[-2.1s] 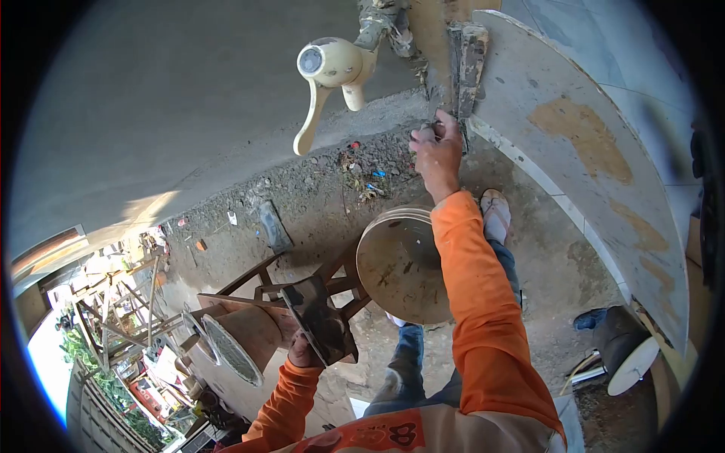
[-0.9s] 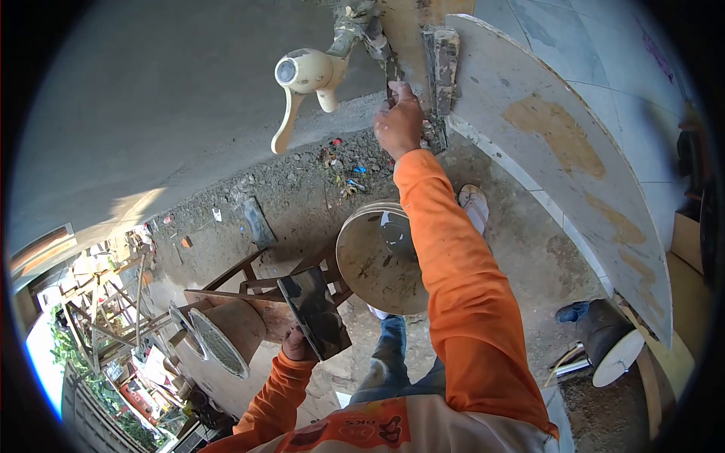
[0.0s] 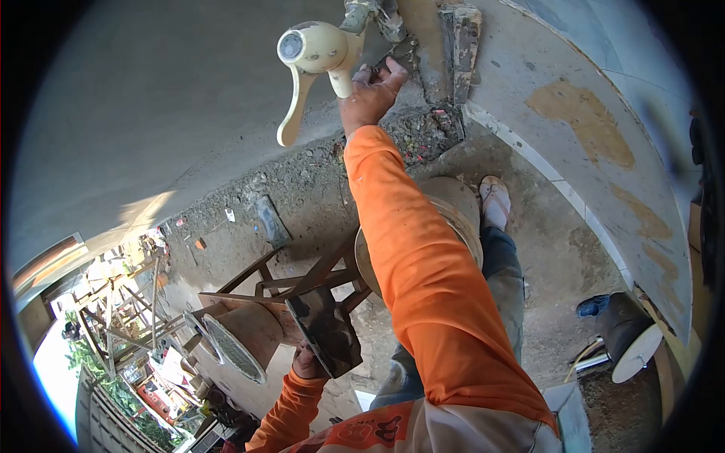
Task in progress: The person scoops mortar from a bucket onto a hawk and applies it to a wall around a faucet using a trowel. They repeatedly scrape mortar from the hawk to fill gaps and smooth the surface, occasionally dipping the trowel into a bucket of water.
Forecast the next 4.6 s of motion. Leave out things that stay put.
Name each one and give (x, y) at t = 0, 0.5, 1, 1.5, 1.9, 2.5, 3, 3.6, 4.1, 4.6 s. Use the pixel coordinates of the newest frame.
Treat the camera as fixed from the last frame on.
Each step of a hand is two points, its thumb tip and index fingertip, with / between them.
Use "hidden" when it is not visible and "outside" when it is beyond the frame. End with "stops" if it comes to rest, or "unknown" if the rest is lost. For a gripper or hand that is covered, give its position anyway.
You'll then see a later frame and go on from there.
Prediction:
black rectangular plastering float (hawk): (324, 331) (313, 333) (315, 332) (317, 332) (328, 319) (360, 297) (364, 300) (357, 305) (351, 310) (350, 315)
putty knife with wooden handle: (379, 68) (371, 101) (379, 100) (377, 89) (430, 89) (419, 68) (443, 97) (427, 97) (429, 91) (424, 73)
left hand: (310, 344)/(328, 319) (301, 348)/(319, 323) (302, 348)/(321, 324) (304, 346)/(322, 323) (313, 334)/(334, 311) (345, 310)/(363, 293) (349, 311)/(366, 294) unknown
right hand: (366, 67)/(384, 57) (350, 111)/(370, 100) (369, 91)/(390, 81) (367, 87)/(390, 80) (433, 101)/(438, 85) (428, 79)/(425, 64) (439, 102)/(438, 91) (423, 94)/(427, 83) (426, 87)/(433, 76) (427, 73)/(418, 61)

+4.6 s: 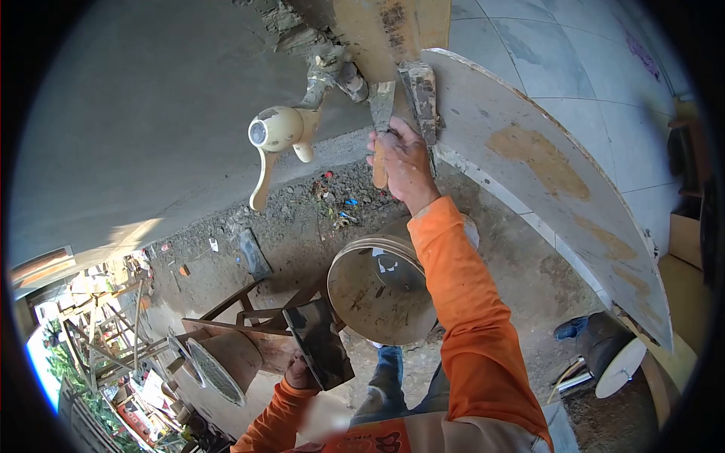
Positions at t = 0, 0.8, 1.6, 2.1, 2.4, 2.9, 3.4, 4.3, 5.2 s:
black rectangular plastering float (hawk): (318, 343) (290, 301) (329, 321) (331, 324) (330, 327) (328, 330) (325, 335) (291, 356) (362, 334)
putty knife with wooden handle: (381, 131) (399, 301) (401, 144) (399, 142) (398, 140) (395, 137) (390, 129) (335, 373) (396, 119)
left hand: (302, 355)/(323, 334) (267, 311)/(284, 296) (316, 328)/(328, 315) (313, 335)/(331, 321) (312, 337)/(331, 324) (310, 341)/(328, 326) (307, 344)/(325, 330) (273, 361)/(292, 352) (337, 338)/(367, 330)
right hand: (382, 131)/(376, 120) (415, 314)/(395, 306) (400, 136)/(399, 136) (398, 131)/(396, 132) (395, 128)/(394, 130) (394, 125)/(391, 125) (390, 119)/(389, 119) (367, 378)/(341, 379) (400, 127)/(398, 124)

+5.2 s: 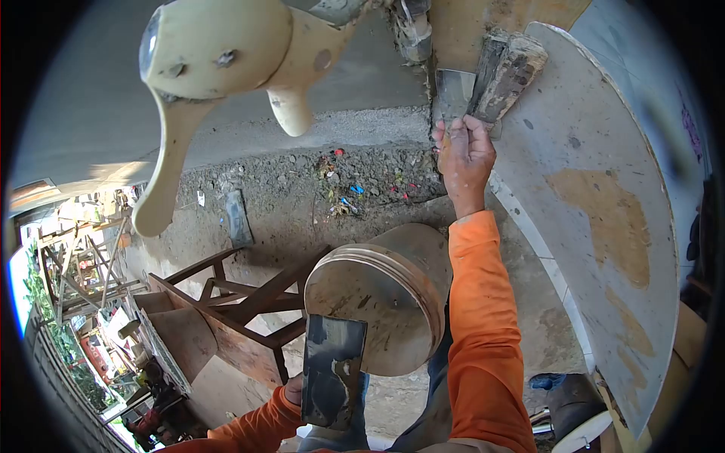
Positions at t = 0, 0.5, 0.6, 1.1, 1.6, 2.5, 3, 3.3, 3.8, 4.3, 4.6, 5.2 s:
black rectangular plastering float (hawk): (333, 371) (336, 367) (335, 367) (332, 364) (303, 369) hidden outside outside outside outside outside outside
putty knife with wooden handle: (453, 108) (449, 102) (447, 105) (446, 117) (461, 249) hidden hidden hidden hidden hidden hidden outside
left hand: (302, 373)/(340, 365) (302, 369)/(338, 359) (302, 369)/(340, 358) (306, 362)/(342, 360) (274, 366)/(309, 359) unknown
right hand: (456, 120)/(452, 115) (450, 114)/(451, 109) (448, 115)/(448, 108) (449, 129)/(447, 125) (468, 247)/(461, 242) unknown

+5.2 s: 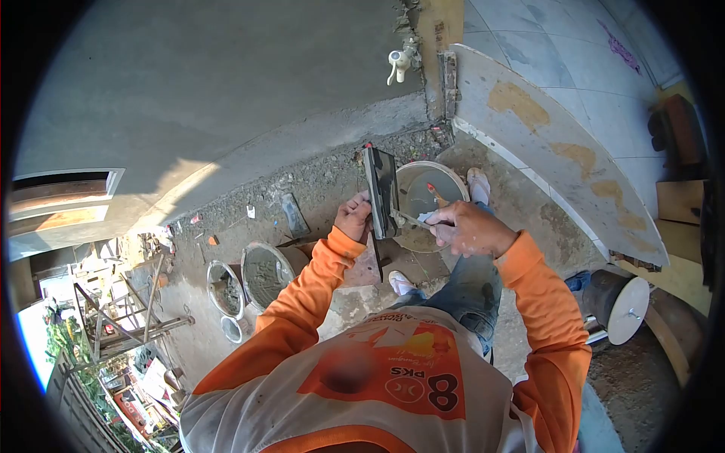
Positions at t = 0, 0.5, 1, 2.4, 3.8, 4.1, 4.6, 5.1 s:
black rectangular plastering float (hawk): (381, 191) (378, 191) (377, 189) (392, 242) (450, 206) (444, 215) (450, 208) (447, 208)
putty knife with wooden handle: (421, 224) (423, 247) (443, 228) (432, 92) (437, 61) (453, 73) (427, 81) (428, 63)
left hand: (367, 198)/(380, 193) (365, 210)/(366, 183) (368, 207)/(370, 181) (388, 243)/(387, 233) (447, 210)/(437, 202) (440, 220)/(432, 212) (446, 211)/(436, 203) (445, 212)/(436, 205)
right hand: (438, 228)/(433, 225) (437, 243)/(427, 241) (448, 218)/(438, 218) (434, 92)/(432, 88) (440, 62)/(434, 61) (454, 74)/(449, 71) (423, 80)/(425, 78) (428, 67)/(429, 61)

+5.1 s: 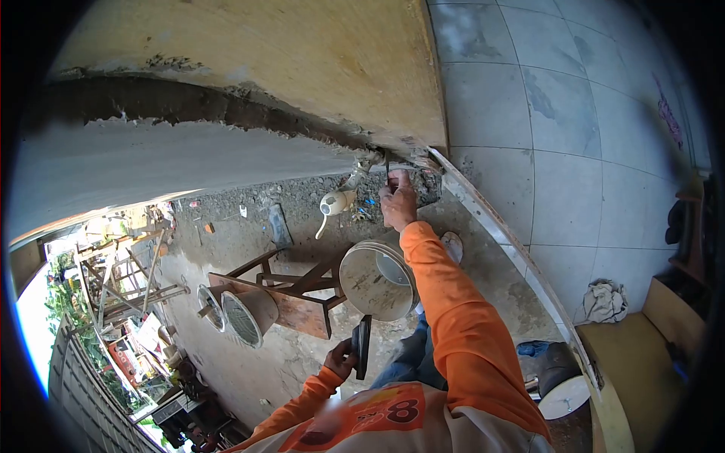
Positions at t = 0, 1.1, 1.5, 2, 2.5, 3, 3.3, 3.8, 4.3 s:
black rectangular plastering float (hawk): (361, 347) (362, 345) (360, 341) (329, 318) (237, 348) (254, 362) (278, 357) (281, 356) (285, 354)
putty knife with wooden handle: (389, 177) (393, 175) (396, 177) (427, 261) (336, 287) (380, 204) (359, 193) (378, 187) (371, 200)
left hand: (356, 354)/(355, 339) (355, 352)/(355, 337) (353, 347)/(353, 333) (317, 327)/(327, 316) (231, 356)/(239, 344) (245, 370)/(259, 357) (266, 366)/(282, 347) (269, 366)/(282, 349) (272, 364)/(284, 343)
right hand: (386, 183)/(391, 173) (395, 183)/(394, 169) (399, 180)/(397, 168) (429, 262)/(429, 251) (337, 297)/(344, 282) (384, 194)/(381, 190) (359, 200)/(361, 185) (375, 201)/(381, 187) (370, 211)/(379, 190)

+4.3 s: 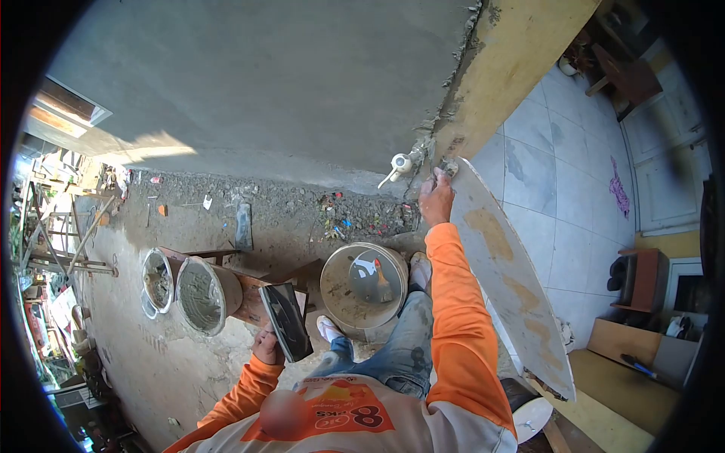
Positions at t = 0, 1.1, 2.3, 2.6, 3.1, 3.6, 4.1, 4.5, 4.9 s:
black rectangular plastering float (hawk): (287, 322) (311, 288) (322, 286) (316, 293) (310, 293) (312, 293) (314, 294) stops
putty knife with wooden handle: (432, 170) (438, 220) (434, 144) (427, 140) (411, 137) (429, 141) (437, 146) (439, 160) (431, 149)
left hand: (271, 330)/(284, 311) (292, 293)/(314, 289) (302, 292)/(324, 285) (296, 300)/(319, 292) (293, 302)/(313, 291) (298, 303)/(312, 293) (302, 304)/(314, 295) stops
right hand: (430, 178)/(438, 165) (446, 224)/(440, 210) (444, 143)/(445, 140) (435, 139)/(436, 134) (419, 139)/(424, 135) (436, 143)/(436, 136) (443, 147)/(440, 140) (443, 162)/(444, 161) (436, 149)/(438, 146)

